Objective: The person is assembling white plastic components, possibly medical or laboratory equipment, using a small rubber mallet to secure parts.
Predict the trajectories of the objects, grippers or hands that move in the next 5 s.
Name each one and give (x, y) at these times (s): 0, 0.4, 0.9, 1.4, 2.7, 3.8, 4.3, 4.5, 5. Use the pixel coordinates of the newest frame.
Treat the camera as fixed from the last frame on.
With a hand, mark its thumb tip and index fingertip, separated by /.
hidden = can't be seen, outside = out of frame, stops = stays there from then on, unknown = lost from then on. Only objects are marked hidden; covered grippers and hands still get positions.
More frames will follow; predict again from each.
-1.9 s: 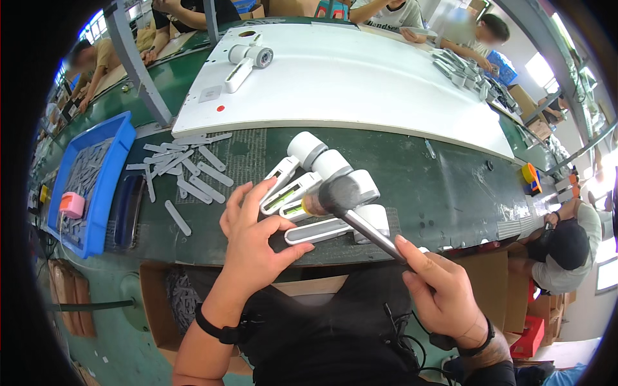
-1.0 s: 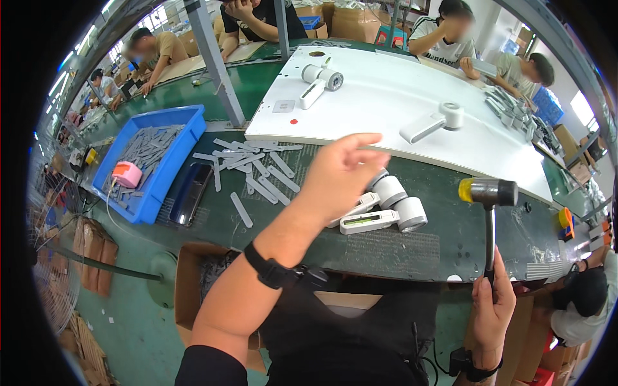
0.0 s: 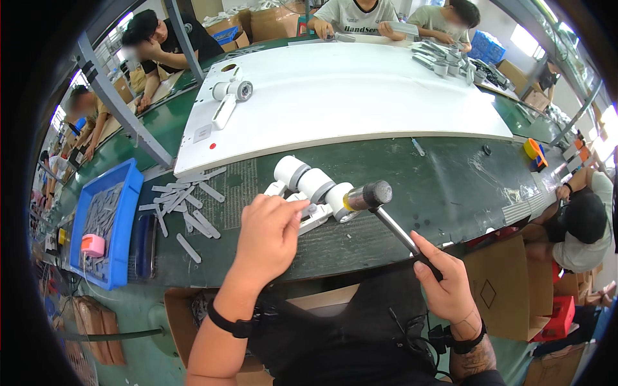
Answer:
rubber mallet with black and yellow head: (386, 218) (376, 207) (358, 211) (358, 191) (316, 225) (339, 213) (445, 155) (426, 171) (395, 187)
white handheld fan body: (323, 210) (334, 212) (334, 209) (324, 213) (321, 212) (320, 211) (357, 136) (335, 84) (338, 42)
grey plastic cover strip: (308, 209) (321, 216) (320, 214) (310, 219) (305, 222) (305, 220) (335, 138) hidden hidden
left hand: (300, 217)/(306, 207) (314, 223)/(317, 210) (312, 222)/(316, 210) (311, 226)/(304, 221) (307, 239)/(290, 223) (307, 242)/(288, 226) (326, 160)/(323, 157) (267, 175)/(267, 165) (195, 240)/(186, 247)
right hand: (418, 267)/(414, 232) (413, 257)/(408, 221) (400, 256)/(389, 222) (407, 245)/(396, 203) (371, 266)/(349, 233) (394, 262)/(374, 224) (458, 233)/(460, 195) (448, 238)/(447, 204) (426, 243)/(420, 210)

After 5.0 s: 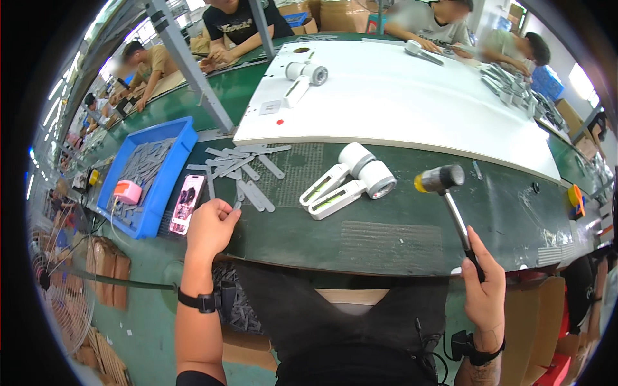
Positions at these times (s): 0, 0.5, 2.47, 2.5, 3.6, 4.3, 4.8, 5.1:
rubber mallet with black and yellow head: (451, 203) (426, 221) (367, 203) (366, 203) (442, 206) (439, 228) (432, 225) (417, 200)
white handheld fan body: (355, 189) (355, 189) (369, 195) (368, 195) (417, 88) (423, 56) stops
white handheld fan body: (339, 172) (339, 172) (339, 172) (339, 172) (339, 172) (339, 172) (340, 171) (349, 190)
grey plastic cover strip: (236, 207) (344, 189) (339, 205) (337, 205) hidden hidden hidden hidden
grey plastic cover strip: hidden hidden hidden hidden hidden (324, 174) (325, 179) (326, 195)
left hand: (240, 211)/(228, 216) (343, 188)/(345, 183) (340, 220)/(323, 212) (340, 220)/(323, 212) (307, 153)/(317, 145) (323, 177)/(329, 166) (323, 180)/(326, 167) (330, 197)/(333, 182)
right hand: (467, 264)/(469, 231) (449, 273)/(452, 240) (420, 239)/(404, 204) (420, 242)/(401, 208) (467, 261)/(466, 226) (454, 279)/(457, 250) (449, 277)/(451, 248) (444, 258)/(444, 223)

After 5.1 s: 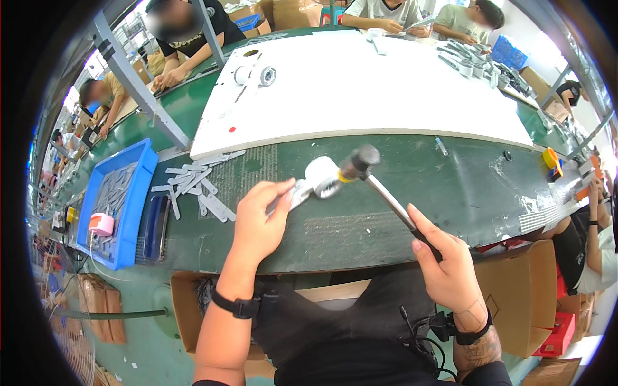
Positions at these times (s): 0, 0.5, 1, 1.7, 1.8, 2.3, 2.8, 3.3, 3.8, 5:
rubber mallet with black and yellow head: (379, 187) (335, 197) (352, 178) (339, 199) (337, 191) (318, 200) (329, 169) (294, 218) (359, 175) (433, 185)
white handheld fan body: (307, 187) (313, 203) (312, 202) (310, 204) (307, 204) (307, 204) (311, 203) (309, 203) (309, 209) hidden
white handheld fan body: (255, 85) (255, 85) (255, 85) (255, 85) (255, 85) (255, 85) (255, 85) (255, 85) (255, 85) (279, 72)
grey plastic cover strip: (287, 196) (289, 211) (291, 211) (291, 210) (290, 211) (292, 211) (295, 209) (299, 206) (295, 217) hidden
left hand: (290, 197)/(292, 182) (299, 211)/(294, 204) (300, 209)/(296, 205) (299, 211)/(292, 204) (293, 212)/(283, 203) (290, 222)/(279, 214) (294, 225)/(281, 214) (295, 224)/(281, 214) (294, 231)/(280, 216) (280, 76)/(267, 61)
right hand: (417, 243)/(411, 207) (386, 234)/(367, 203) (398, 238)/(383, 195) (387, 247)/(370, 210) (390, 239)/(372, 200) (383, 243)/(354, 210) (375, 237)/(352, 198) (359, 248)/(327, 220) (397, 224)/(391, 188) (465, 210)/(463, 197)

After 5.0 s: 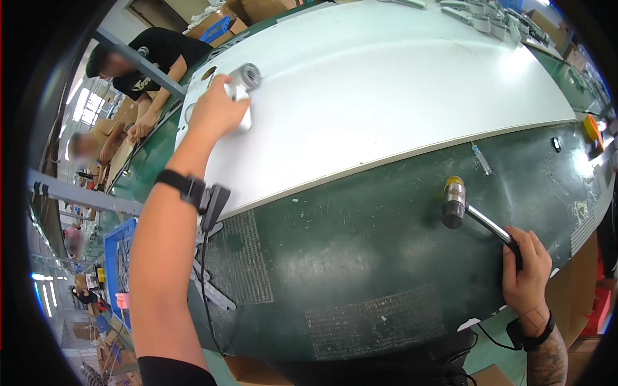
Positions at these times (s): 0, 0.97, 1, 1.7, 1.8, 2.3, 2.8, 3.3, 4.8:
rubber mallet with black and yellow head: (473, 212) (452, 225) (455, 226) (449, 220) (452, 217) (455, 209) (460, 207) (356, 239) (446, 300)
white handheld fan body: (242, 94) (282, 63) (282, 63) (316, 43) (310, 54) (313, 138) (323, 300) (307, 287) (314, 284)
white handheld fan body: hidden (229, 118) (238, 116) (315, 79) (302, 99) (262, 147) (364, 271) (368, 288) (340, 285)
left hand: (246, 97)/(227, 81) (233, 124)/(222, 115) (239, 126)/(227, 116) (340, 68)/(318, 66) (323, 90)/(301, 84) (280, 134)/(262, 119) (304, 327)/(329, 329) (291, 306)/(287, 284) (254, 279)/(248, 269)
right hand: (512, 246)/(511, 230) (505, 261)/(507, 243) (506, 262)/(508, 244) (500, 254)/(504, 243) (501, 253)/(505, 242) (500, 243)/(505, 234) (501, 239)/(506, 230) (395, 280)/(413, 244) (463, 323)/(475, 311)

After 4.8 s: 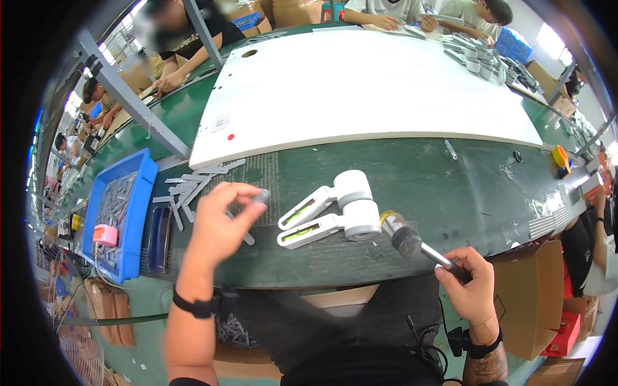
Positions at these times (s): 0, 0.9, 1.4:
rubber mallet with black and yellow head: (421, 248) (374, 206) (362, 221)
white handheld fan body: (333, 224) (343, 223) (346, 223)
grey plastic cover strip: (259, 197) (314, 228) (312, 230)
left hand: (260, 208)/(256, 199) (327, 230)/(325, 222) (330, 232)/(322, 224)
right hand: (437, 269)/(446, 259) (418, 265)/(413, 225) (414, 267)/(402, 230)

